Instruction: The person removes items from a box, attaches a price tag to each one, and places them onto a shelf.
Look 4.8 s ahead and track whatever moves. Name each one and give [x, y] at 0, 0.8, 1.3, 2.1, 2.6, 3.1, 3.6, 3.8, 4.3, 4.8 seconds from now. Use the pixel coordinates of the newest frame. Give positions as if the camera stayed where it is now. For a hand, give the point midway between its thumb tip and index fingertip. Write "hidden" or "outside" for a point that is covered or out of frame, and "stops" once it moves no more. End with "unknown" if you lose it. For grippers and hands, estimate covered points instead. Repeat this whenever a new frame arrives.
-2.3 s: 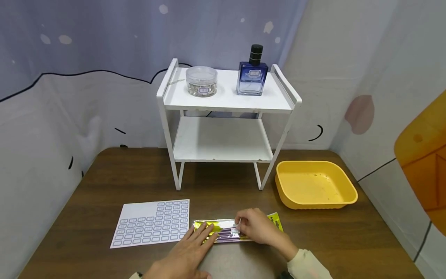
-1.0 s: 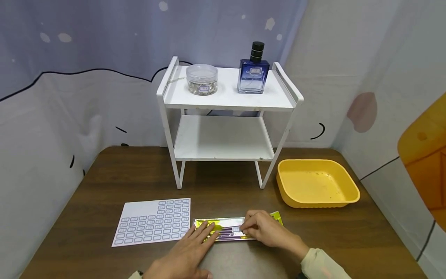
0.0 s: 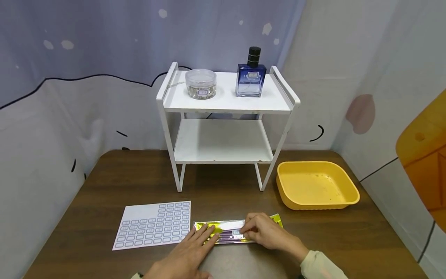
yellow and clear pack of paintbrushes: [238, 231] [238, 231] [240, 232] [240, 233] [241, 232] [240, 231] [235, 221] [231, 209] [231, 175] [231, 159]
small white price tag sticker: [236, 232] [237, 232] [237, 232] [237, 232] [238, 232] [237, 232] [231, 220] [227, 209] [228, 176] [229, 159]
left hand: [215, 254] [217, 249] [222, 226] [226, 230] [226, 229] [226, 226] [220, 214] [217, 203] [217, 172] [218, 156]
right hand: [239, 233] [261, 180] [287, 140] [286, 130] stops

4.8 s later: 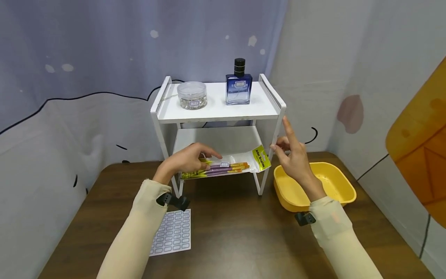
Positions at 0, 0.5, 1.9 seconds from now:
small white price tag sticker: [224, 165] [221, 158] [220, 156]
left hand: [213, 163] [209, 154] [210, 159]

